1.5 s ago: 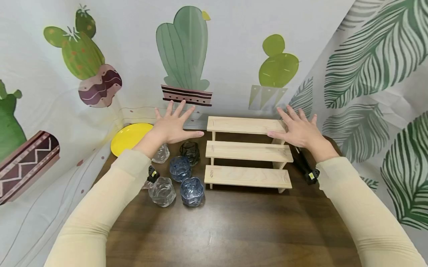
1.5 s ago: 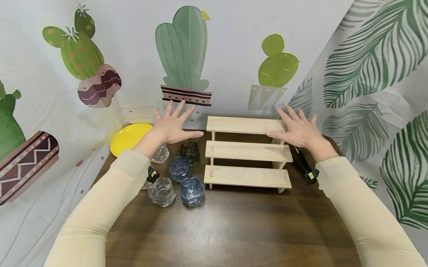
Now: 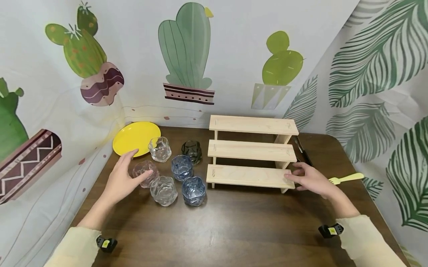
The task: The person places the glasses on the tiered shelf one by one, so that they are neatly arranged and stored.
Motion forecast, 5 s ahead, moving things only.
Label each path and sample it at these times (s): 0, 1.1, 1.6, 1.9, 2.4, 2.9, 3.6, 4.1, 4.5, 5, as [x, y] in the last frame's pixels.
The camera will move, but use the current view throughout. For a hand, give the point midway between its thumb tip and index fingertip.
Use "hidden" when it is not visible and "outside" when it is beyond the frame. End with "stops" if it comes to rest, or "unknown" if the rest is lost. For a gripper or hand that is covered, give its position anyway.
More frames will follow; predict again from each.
pink glass: [146, 174] [145, 173] [142, 171] [138, 163] [145, 149] [178, 129] [236, 114] [269, 115] [279, 114] [279, 115]
left hand: [145, 160] [146, 172] [143, 170] [137, 162] [145, 146] [180, 125] [240, 109] [273, 109] [282, 108] [282, 109]

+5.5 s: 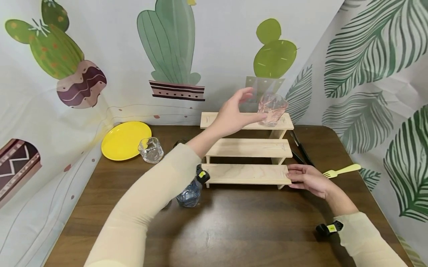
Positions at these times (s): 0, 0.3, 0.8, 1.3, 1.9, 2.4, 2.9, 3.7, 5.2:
clear glass: [149, 198] [149, 198] [149, 198] [149, 198] [152, 196] [153, 196] [155, 197] [148, 188] [212, 120]
left hand: [261, 101] [231, 103] [181, 140] [157, 178] [158, 191] [157, 193] [157, 195] [149, 186] [215, 115]

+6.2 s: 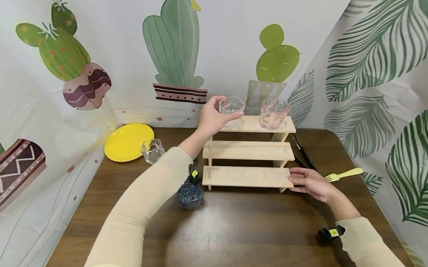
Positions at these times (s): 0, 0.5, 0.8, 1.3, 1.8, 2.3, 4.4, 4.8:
left hand: [234, 106] [233, 106] [227, 105] [201, 114] [162, 129] [150, 145] [152, 149] [149, 144]

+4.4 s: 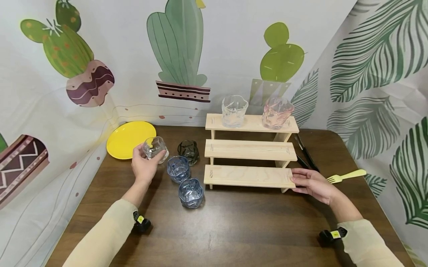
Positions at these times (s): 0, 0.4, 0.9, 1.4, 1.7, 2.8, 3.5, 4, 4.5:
clear glass: [156, 150] [152, 145] [162, 142] [190, 139] [209, 138] [272, 144] [276, 144] stops
left hand: [154, 147] [151, 143] [162, 139] [190, 138] [210, 138] [275, 143] [279, 142] [271, 144] [233, 145]

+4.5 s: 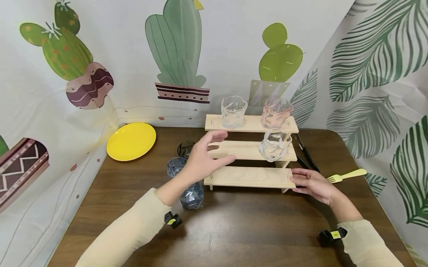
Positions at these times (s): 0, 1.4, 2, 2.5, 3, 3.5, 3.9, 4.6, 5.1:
blue glass: [192, 196] [190, 193] [190, 193] [191, 196] [193, 186] [205, 165] [219, 152] [231, 140] [233, 142]
left hand: [232, 146] [191, 192] [192, 193] [192, 196] [194, 186] [207, 163] [221, 150] [233, 137] [235, 138]

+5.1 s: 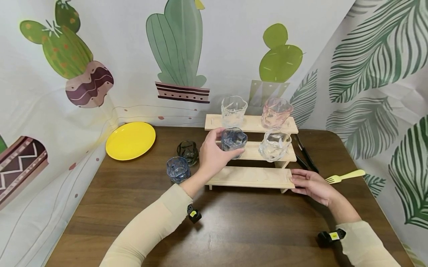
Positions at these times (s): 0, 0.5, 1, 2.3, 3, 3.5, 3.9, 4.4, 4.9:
blue glass: [178, 170] [178, 170] [178, 170] [177, 169] [177, 169] [179, 171] [197, 176] [232, 178] [264, 177]
left hand: [235, 138] [234, 138] [215, 140] [177, 169] [178, 169] [182, 172] [200, 177] [236, 180] [267, 178]

